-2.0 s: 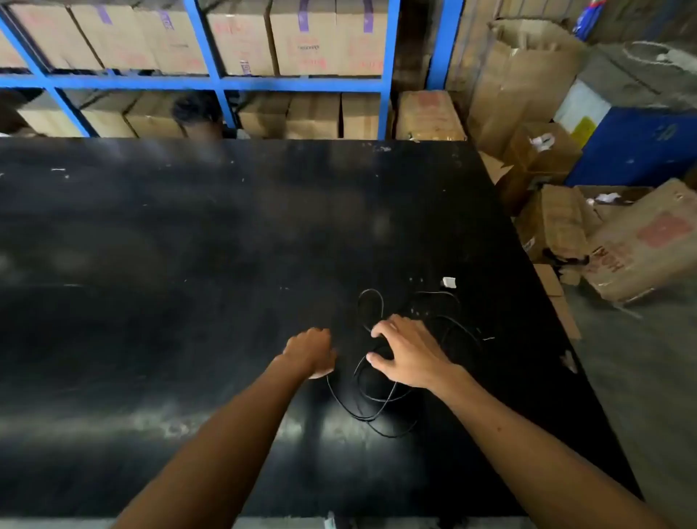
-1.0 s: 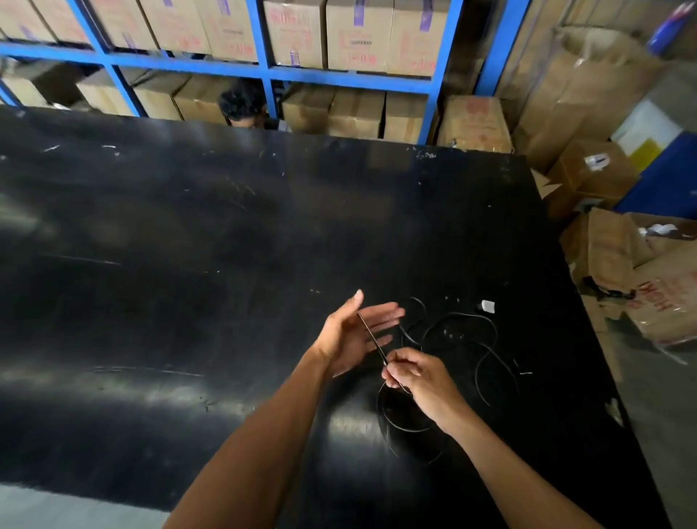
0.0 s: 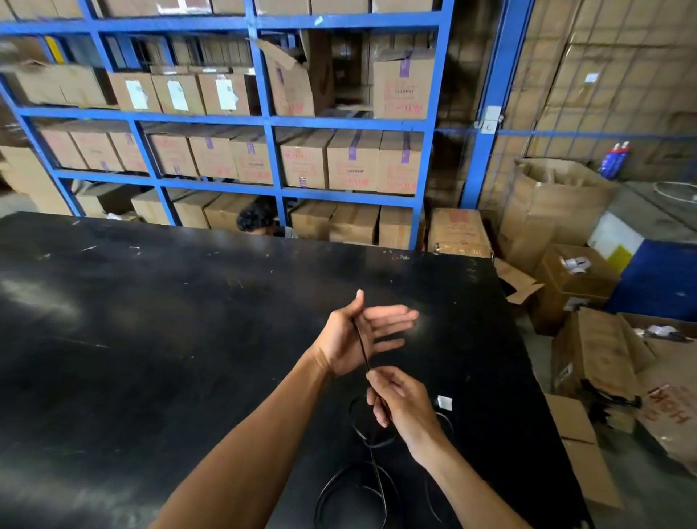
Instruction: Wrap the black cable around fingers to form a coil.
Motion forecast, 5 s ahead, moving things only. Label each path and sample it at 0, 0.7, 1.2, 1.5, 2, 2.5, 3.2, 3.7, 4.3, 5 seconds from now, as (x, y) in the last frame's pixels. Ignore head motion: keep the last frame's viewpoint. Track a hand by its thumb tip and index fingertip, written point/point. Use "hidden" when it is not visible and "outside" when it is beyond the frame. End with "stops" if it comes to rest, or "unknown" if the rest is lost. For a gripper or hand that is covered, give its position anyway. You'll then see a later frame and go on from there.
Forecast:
black cable: (372, 431) (403, 374) (383, 308) (378, 295) (376, 349) (349, 324) (364, 345) (355, 346) (353, 270) (339, 359)
left hand: (368, 295)/(409, 316) (393, 300)/(430, 319) (347, 264)/(373, 268) (347, 225)/(376, 222) (381, 287)/(422, 303) (344, 277)/(373, 285) (371, 288)/(409, 299) (358, 300)/(382, 319) (322, 225)/(355, 215) (344, 302)/(377, 318)
right hand: (370, 373)/(364, 384) (420, 322)/(424, 335) (410, 314)/(396, 323) (389, 355)/(374, 384) (404, 336)/(411, 338) (395, 312)/(382, 315) (387, 342)/(404, 356) (395, 302)/(389, 314) (381, 345)/(372, 373) (377, 282)/(382, 278)

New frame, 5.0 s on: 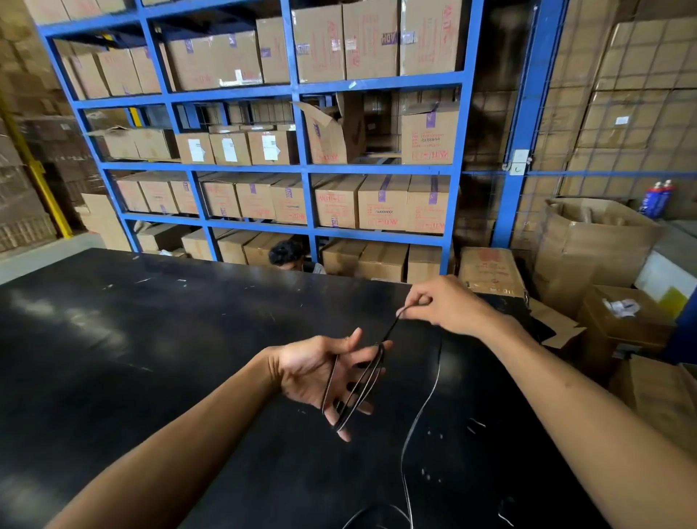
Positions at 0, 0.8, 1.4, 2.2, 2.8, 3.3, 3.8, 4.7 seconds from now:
black cable: (359, 387) (348, 298) (357, 378) (339, 302) (369, 407) (344, 319) (372, 359) (360, 364)
left hand: (365, 332)/(396, 349) (327, 257)/(363, 252) (362, 331)/(383, 349) (312, 275)/(340, 275) (377, 346)/(409, 371) (320, 285)/(349, 292) (365, 304)/(405, 321) (360, 317)/(373, 338)
right hand: (397, 315)/(402, 312) (382, 374)/(372, 403) (400, 327)/(400, 325) (380, 357)/(368, 355) (409, 335)/(403, 332) (379, 372)/(366, 369) (379, 363)/(380, 370) (405, 293)/(406, 295)

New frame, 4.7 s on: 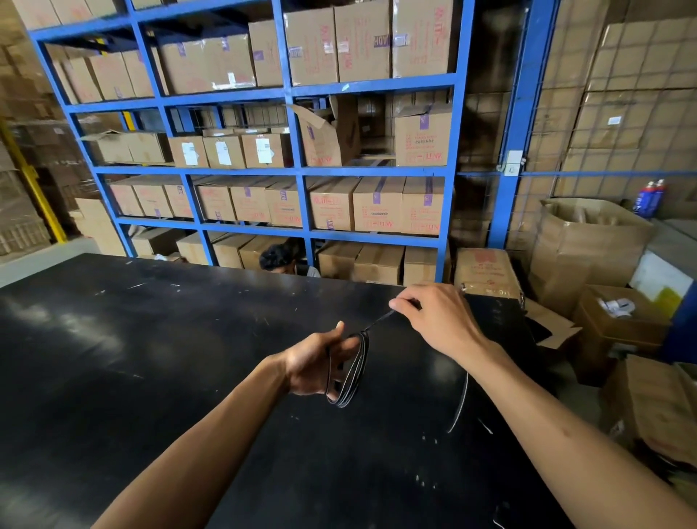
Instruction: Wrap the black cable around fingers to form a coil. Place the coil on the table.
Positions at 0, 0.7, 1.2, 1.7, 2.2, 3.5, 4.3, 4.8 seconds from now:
black cable: (348, 371) (356, 314) (382, 418) (370, 343) (375, 324) (394, 390) (405, 407) (407, 429)
left hand: (348, 322)/(362, 344) (333, 279)/(368, 274) (384, 357)/(411, 387) (343, 307)/(372, 319) (340, 303)/(377, 294) (372, 343)/(376, 343) (401, 374)/(408, 365) (405, 397)/(406, 391)
right hand: (392, 298)/(395, 299) (378, 384)/(368, 384) (400, 335)/(417, 343) (390, 358)/(386, 349) (394, 373)/(392, 366) (408, 362)/(426, 322) (416, 368)/(410, 365) (419, 396)/(418, 390)

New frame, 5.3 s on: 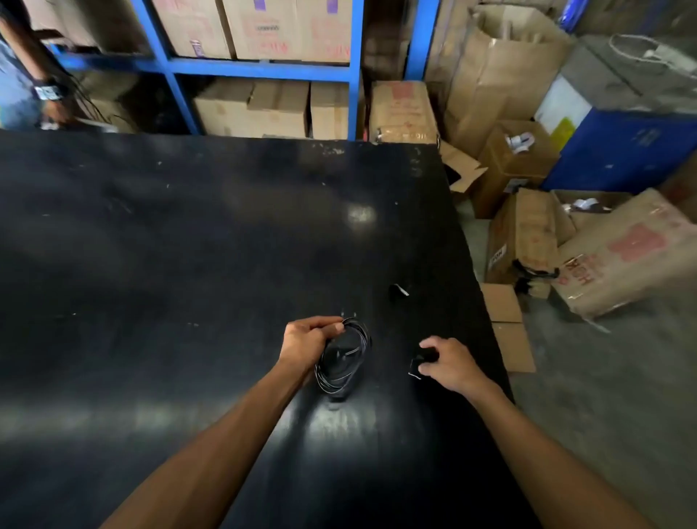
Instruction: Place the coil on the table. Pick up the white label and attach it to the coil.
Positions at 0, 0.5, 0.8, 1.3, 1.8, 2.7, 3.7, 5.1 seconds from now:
black cable: (342, 357) (343, 361) (360, 370) (353, 368) (350, 355) (352, 353) (343, 352) (338, 329)
black and white label: (419, 365) (411, 363) (387, 319) (361, 339) (351, 328) (357, 327) (351, 315) (333, 349)
left hand: (341, 329)/(342, 322) (346, 332)/(346, 325) (367, 341)/(369, 333) (359, 333)/(364, 327) (349, 319)/(343, 308) (345, 319)/(348, 310) (337, 310)/(348, 305) (329, 329)/(327, 344)
right hand: (421, 368)/(420, 347) (416, 357)/(418, 353) (390, 323)/(388, 319) (365, 319)/(359, 328) (363, 324)/(355, 310) (367, 327)/(361, 291) (355, 308)/(359, 301) (381, 294)/(362, 278)

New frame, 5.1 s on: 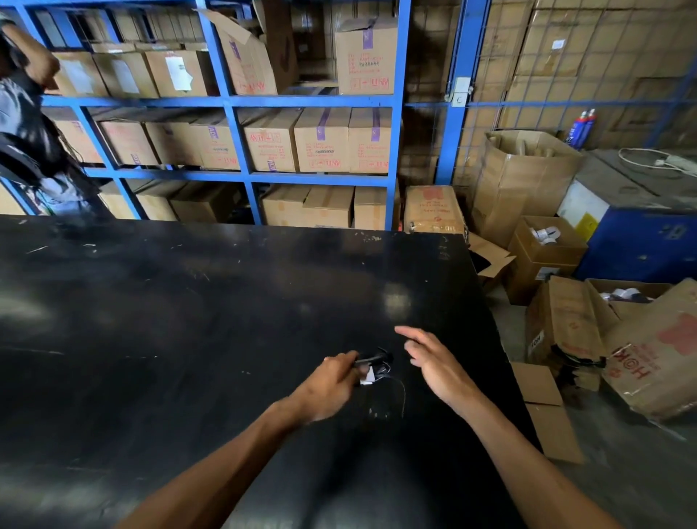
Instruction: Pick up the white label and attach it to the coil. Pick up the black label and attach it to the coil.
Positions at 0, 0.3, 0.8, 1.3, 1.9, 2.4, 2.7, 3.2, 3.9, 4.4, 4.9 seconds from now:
black cable: (372, 366) (367, 359) (375, 366) (382, 378) (385, 378) (389, 384) (378, 376) (369, 381) (378, 386) (385, 378) (382, 379)
black and white label: (368, 375) (381, 374) (387, 389) (392, 398) (395, 399) (393, 401) (382, 391) (372, 395) (382, 400) stops
black and white label: (429, 351) (429, 351) (429, 351) (429, 351) (429, 351) (429, 351) (424, 346) (416, 353) (421, 350) (387, 350) (375, 355)
left hand: (365, 366)/(363, 379) (354, 341)/(350, 353) (360, 324)/(354, 353) (374, 332)/(365, 361) (376, 345)/(383, 349) (376, 354)/(382, 352) (366, 352)/(371, 350) (355, 359)/(361, 359) (366, 364)/(372, 363) (371, 354)/(379, 351) (367, 352)/(373, 347)
right hand: (408, 341)/(392, 328) (399, 365)/(393, 349) (393, 350)/(385, 326) (402, 358)/(387, 341) (401, 358)/(397, 345) (397, 361)/(390, 358) (425, 351)/(424, 353) (419, 354)/(420, 351) (424, 348)/(420, 344) (387, 357)/(380, 359) (378, 375)/(370, 358)

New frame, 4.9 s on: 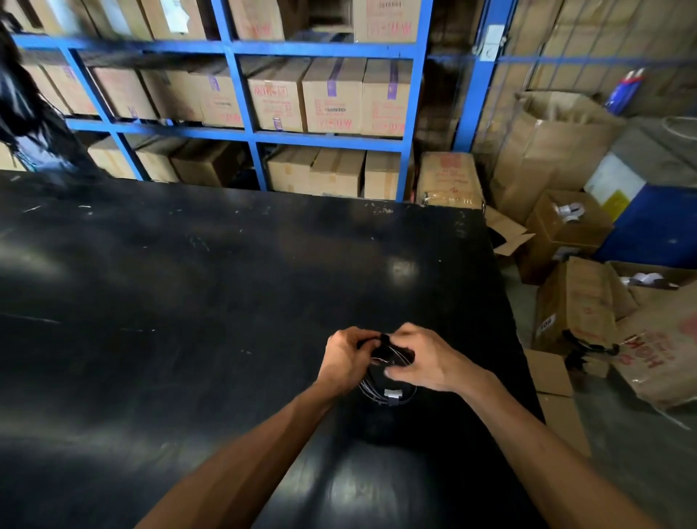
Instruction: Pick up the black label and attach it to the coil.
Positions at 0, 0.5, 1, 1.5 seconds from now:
black cable: (389, 373) (390, 376) (395, 346) (393, 379)
black and white label: (393, 394) (396, 397) (381, 362) (374, 377)
black and white label: (383, 348) (391, 346) (415, 333) (417, 380)
left hand: (374, 341)/(381, 336) (376, 341)/(384, 338) (385, 368)/(384, 370) (371, 387)/(376, 378)
right hand: (385, 370)/(377, 348) (396, 337)/(403, 344) (419, 336)/(420, 334) (421, 390)/(419, 389)

